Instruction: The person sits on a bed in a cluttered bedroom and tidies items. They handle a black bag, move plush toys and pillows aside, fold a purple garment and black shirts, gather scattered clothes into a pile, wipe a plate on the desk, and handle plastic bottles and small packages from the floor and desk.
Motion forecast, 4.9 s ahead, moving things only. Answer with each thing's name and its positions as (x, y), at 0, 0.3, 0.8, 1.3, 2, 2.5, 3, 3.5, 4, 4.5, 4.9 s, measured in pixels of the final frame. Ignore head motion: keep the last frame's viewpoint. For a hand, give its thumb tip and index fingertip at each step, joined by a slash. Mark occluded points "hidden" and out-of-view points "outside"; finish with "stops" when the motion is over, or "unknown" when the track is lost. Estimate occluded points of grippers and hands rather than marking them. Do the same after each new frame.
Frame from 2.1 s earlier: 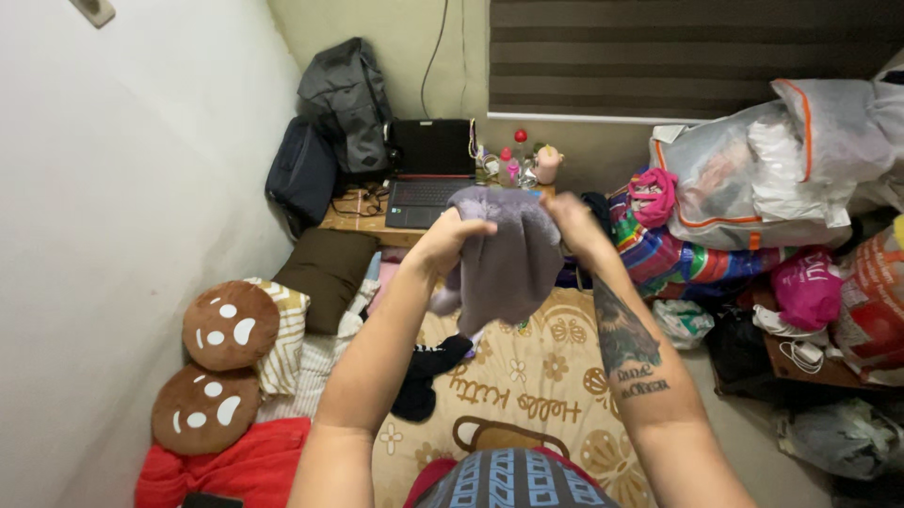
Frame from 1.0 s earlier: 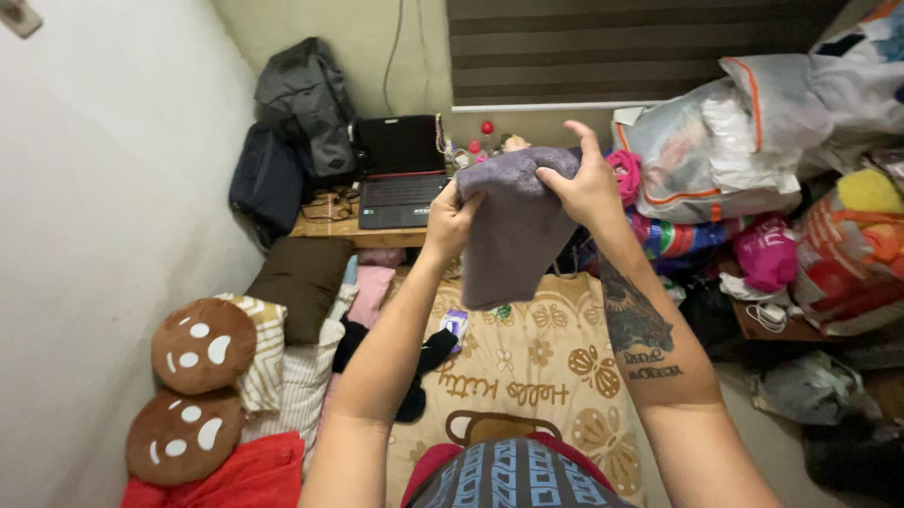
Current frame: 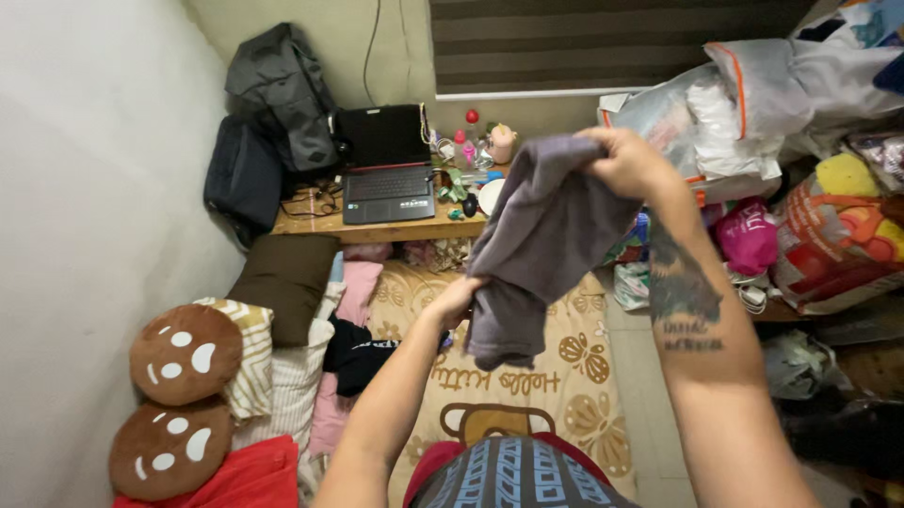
purple fleece garment: (544, 240) (502, 247) (451, 244) (390, 358) (297, 348) (241, 257) (259, 294) stops
black shirt with white print: (364, 356) (364, 356) (364, 356) (364, 356) (364, 356) (364, 356) (364, 356) (364, 356) (364, 356) (364, 356) (400, 380)
left hand: (485, 277)/(491, 278) (447, 228)/(473, 222) (411, 279)/(428, 254) (348, 415)/(360, 395) (209, 391)/(189, 384) (132, 294)/(130, 306) (233, 326)/(220, 329) (314, 371)/(300, 378) (390, 388)/(375, 393) (407, 374)/(395, 363) (402, 387)/(398, 381)
right hand: (579, 163)/(566, 149) (577, 271)/(554, 254) (502, 244)/(481, 250) (405, 331)/(393, 329) (254, 318)/(243, 308) (196, 218)/(204, 204) (306, 312)/(308, 306) (367, 316)/(361, 309) (427, 324)/(426, 317) (450, 345)/(452, 342) (453, 339)/(464, 340)

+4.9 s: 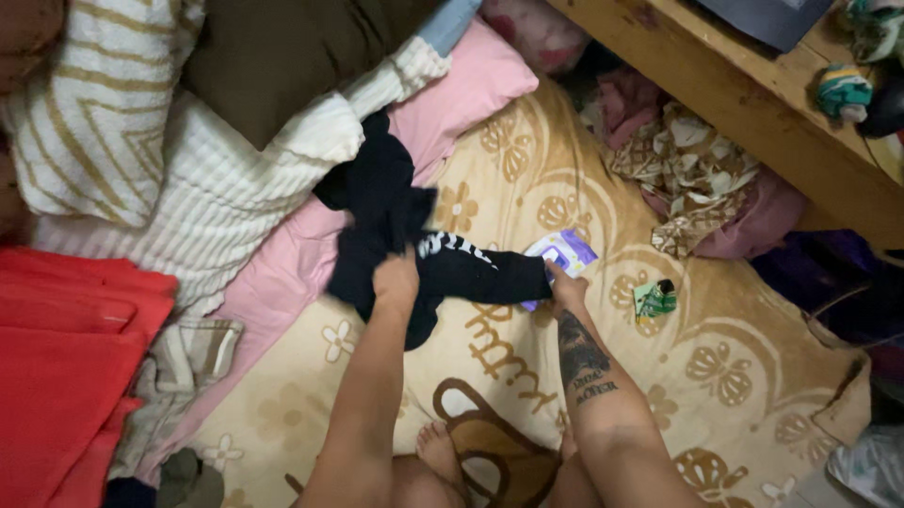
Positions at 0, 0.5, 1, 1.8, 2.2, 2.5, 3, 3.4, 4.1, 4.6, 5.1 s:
black shirt with white print: (412, 247) (414, 289) outside hidden hidden hidden hidden hidden hidden hidden hidden
purple and white wipes pack: (561, 262) (621, 264) hidden hidden outside outside outside stops
left hand: (405, 262)/(409, 245) (439, 337)/(444, 323) outside/(608, 501) unknown
right hand: (549, 257)/(562, 269) (613, 261)/(619, 248) unknown

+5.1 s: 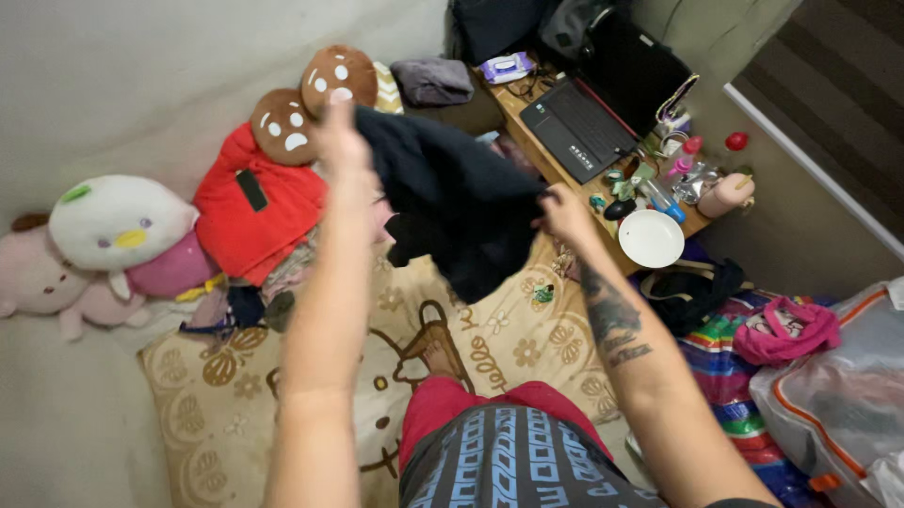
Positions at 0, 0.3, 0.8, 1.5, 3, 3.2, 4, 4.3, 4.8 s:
black shirt with white print: (452, 198) (435, 192) (400, 287) (415, 341) (423, 341) (431, 332) (413, 323) (414, 311) (421, 330)
left hand: (338, 94)/(342, 100) (284, 98)/(306, 110) (274, 184)/(295, 188) (295, 334)/(300, 326) (322, 240)/(333, 258) (370, 229)/(386, 239) (397, 261)/(415, 239) (372, 263)/(375, 238) (339, 238)/(354, 220)
right hand: (542, 197)/(540, 196) (526, 160)/(543, 140) (483, 269)/(484, 260) (502, 313)/(498, 295) (527, 245)/(526, 261) (521, 237)/(517, 244) (454, 287)/(440, 248) (485, 253)/(484, 231) (486, 275)/(472, 253)

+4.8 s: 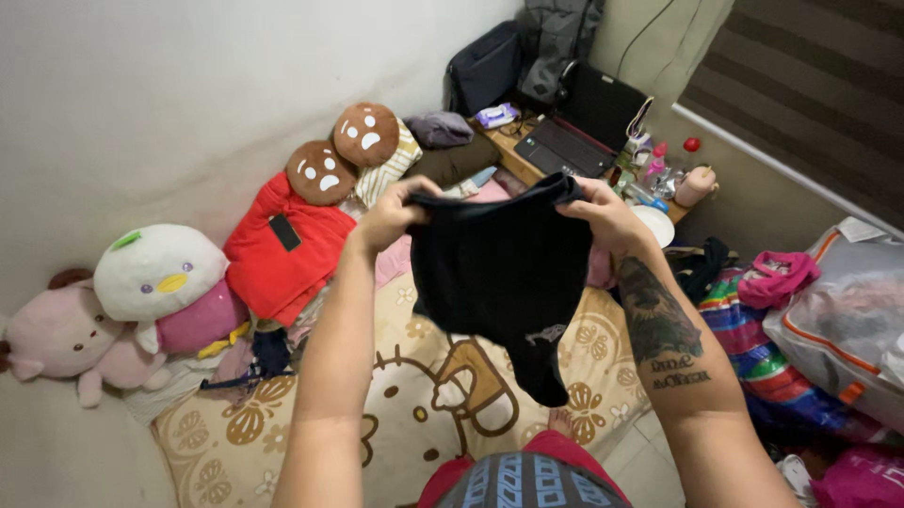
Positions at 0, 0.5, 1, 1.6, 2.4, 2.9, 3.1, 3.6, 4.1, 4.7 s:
black shirt with white print: (501, 275) (522, 286) (539, 264) (498, 276) (557, 280) (674, 302) (692, 330) outside outside outside
left hand: (423, 214)/(434, 200) (487, 309)/(458, 267) (500, 259)/(502, 242) (485, 240)/(487, 215) (555, 247)/(548, 222) (654, 266)/(661, 260) (680, 292)/(693, 285) outside outside outside
right hand: (558, 210)/(544, 195) (545, 166)/(539, 151) (616, 123)/(631, 105) (524, 243)/(522, 239) (607, 218)/(601, 216) (671, 351)/(637, 339) (769, 335)/(728, 312) outside outside outside

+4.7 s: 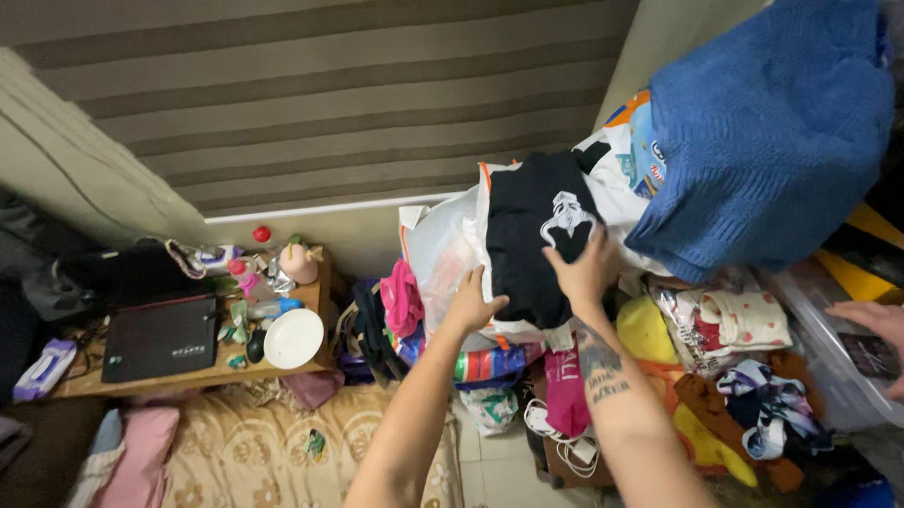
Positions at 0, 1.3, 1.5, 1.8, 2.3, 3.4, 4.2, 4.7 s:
black shirt with white print: (541, 237) (518, 201) (517, 208) (516, 219) hidden hidden hidden hidden
left hand: (506, 301)/(479, 265) (490, 300)/(470, 267) (462, 311)/(441, 281) (384, 373)/(355, 348) outside outside outside outside
right hand: (548, 252)/(597, 229) (523, 239)/(536, 205) (506, 247)/(524, 214) (415, 312)/(417, 277) outside outside outside outside

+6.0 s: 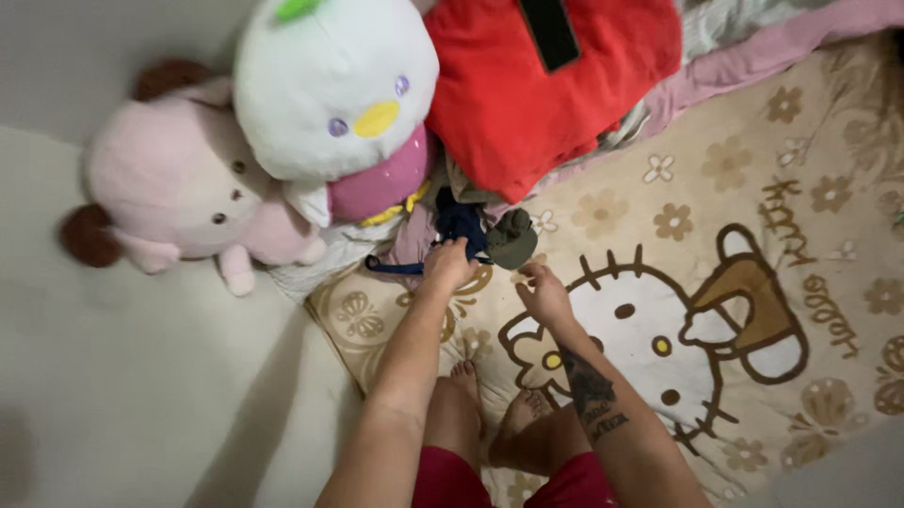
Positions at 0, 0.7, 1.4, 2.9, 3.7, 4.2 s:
small navy garment: (459, 222) (470, 224) (511, 243) (519, 258) stops
small olive green garment: (511, 238) (506, 231) hidden (513, 218) (520, 215) (507, 245)
pink garment with navy strap: (410, 247) (410, 247) (410, 247) (422, 223) (468, 219) (488, 240)
left hand: (478, 266)/(464, 244) (470, 224)/(462, 216) (507, 225)/(494, 209) (439, 224)/(448, 202) (449, 203)/(452, 185) (491, 222)/(503, 212)
right hand: (519, 289)/(524, 273) (519, 251)/(522, 237) (528, 230)/(528, 231) (499, 248)/(505, 228) (511, 223)/(514, 222) (486, 247)/(496, 212)

